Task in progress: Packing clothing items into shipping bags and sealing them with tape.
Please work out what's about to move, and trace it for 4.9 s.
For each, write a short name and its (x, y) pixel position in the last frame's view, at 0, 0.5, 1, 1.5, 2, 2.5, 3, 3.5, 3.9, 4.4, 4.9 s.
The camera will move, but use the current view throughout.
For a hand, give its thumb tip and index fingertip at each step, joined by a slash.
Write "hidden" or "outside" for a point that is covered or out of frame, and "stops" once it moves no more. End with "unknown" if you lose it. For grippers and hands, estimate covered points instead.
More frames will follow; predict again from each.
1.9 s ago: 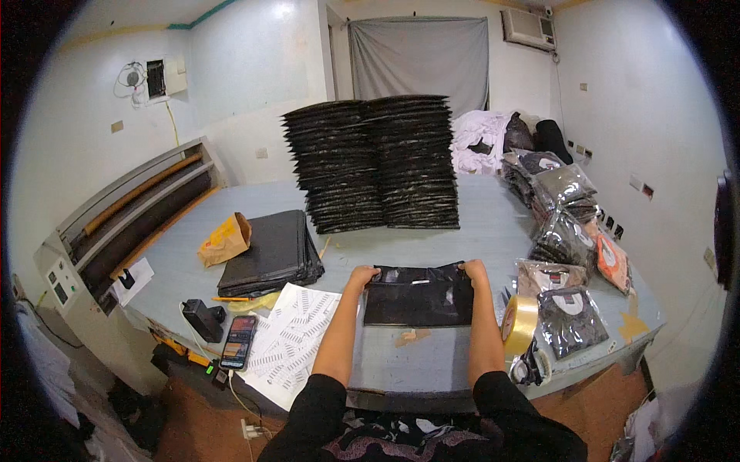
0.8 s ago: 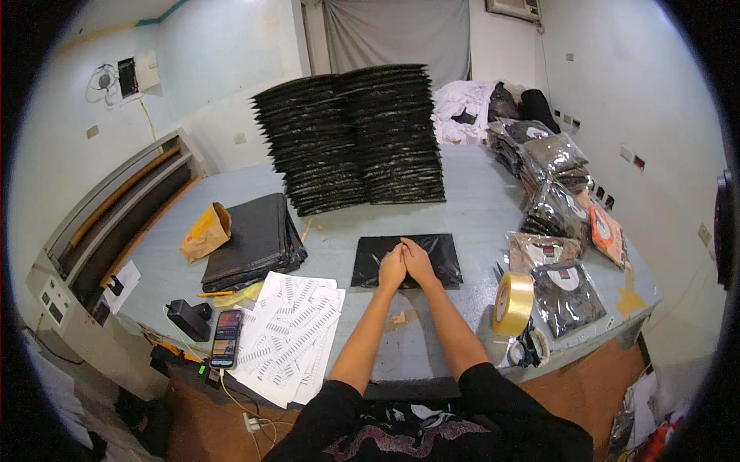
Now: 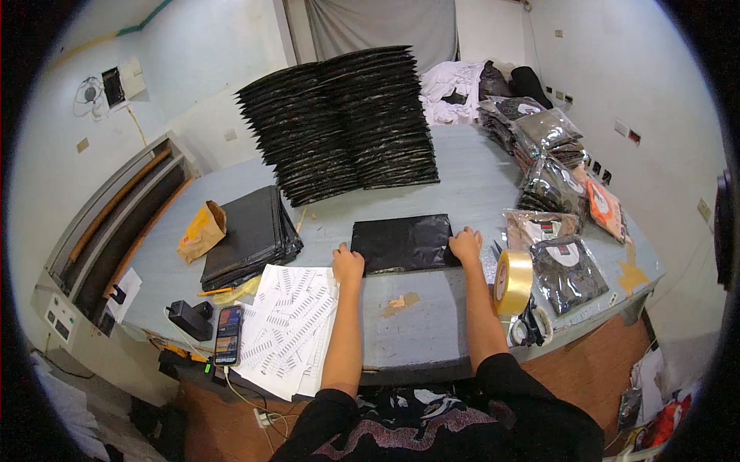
black plastic shipping bag: (404, 244) (406, 252) (407, 264) (408, 271) stops
left hand: (355, 253)/(343, 243) (354, 260)/(340, 249) (353, 260)/(337, 242) (398, 227)/(402, 221) (408, 241)/(406, 235) (406, 246)/(398, 237) (396, 244)/(384, 237) (391, 244)/(374, 236) (373, 243)/(365, 235) (403, 256)/(400, 244) (402, 260)/(394, 245)
right hand: (453, 238)/(460, 236) (451, 239)/(460, 238) (458, 243)/(464, 240) (405, 245)/(405, 235) (410, 248)/(411, 237) (414, 242)/(419, 235) (420, 239)/(427, 232) (421, 239)/(432, 230) (432, 236)/(451, 228) (405, 254)/(407, 241) (421, 260)/(433, 242)

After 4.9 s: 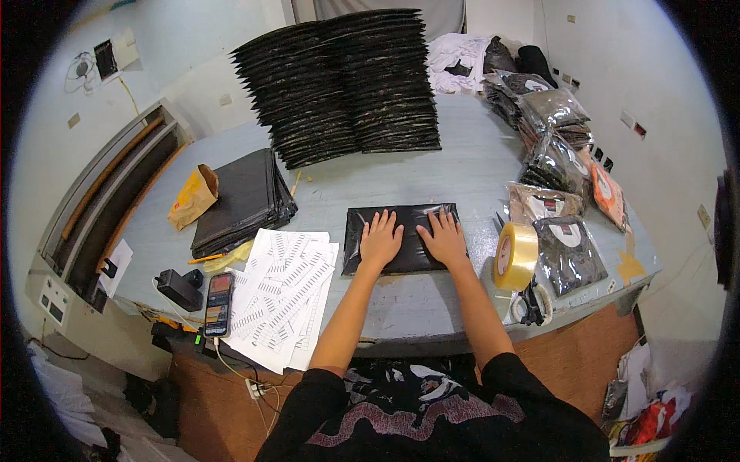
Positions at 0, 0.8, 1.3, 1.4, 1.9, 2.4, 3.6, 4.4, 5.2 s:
left hand: (400, 227)/(392, 212) (399, 233)/(392, 221) (404, 262)/(391, 228) (404, 266)/(391, 229) (396, 272)/(389, 233) (386, 277)/(385, 233) (395, 274)/(401, 251) (364, 274)/(372, 253) (351, 277)/(360, 255)
right hand: (419, 229)/(432, 211) (406, 246)/(406, 227) (415, 263)/(415, 232) (420, 263)/(417, 232) (414, 266)/(414, 232) (427, 272)/(418, 233) (425, 269)/(417, 246) (450, 269)/(439, 250) (467, 263)/(455, 256)

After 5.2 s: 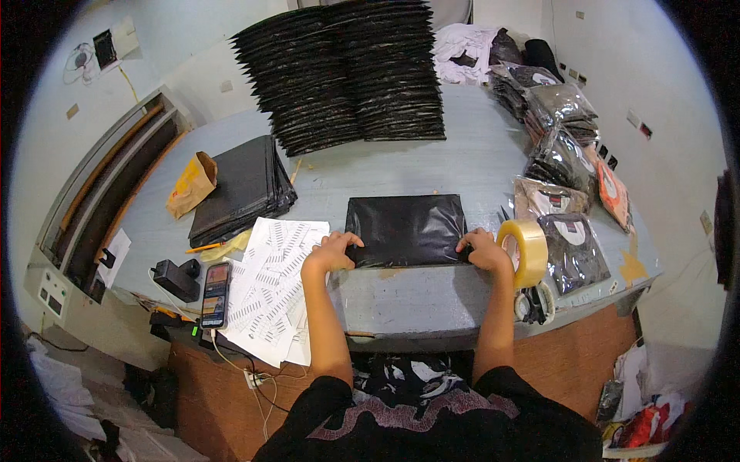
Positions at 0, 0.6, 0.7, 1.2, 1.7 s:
left hand: (351, 268)/(361, 245) (371, 223)/(380, 214) (359, 230)/(367, 223) (409, 269)/(413, 246) (414, 245)/(412, 240)
right hand: (470, 257)/(457, 250) (440, 232)/(427, 226) (453, 236)/(441, 230) (462, 254)/(453, 246) (438, 252)/(425, 252)

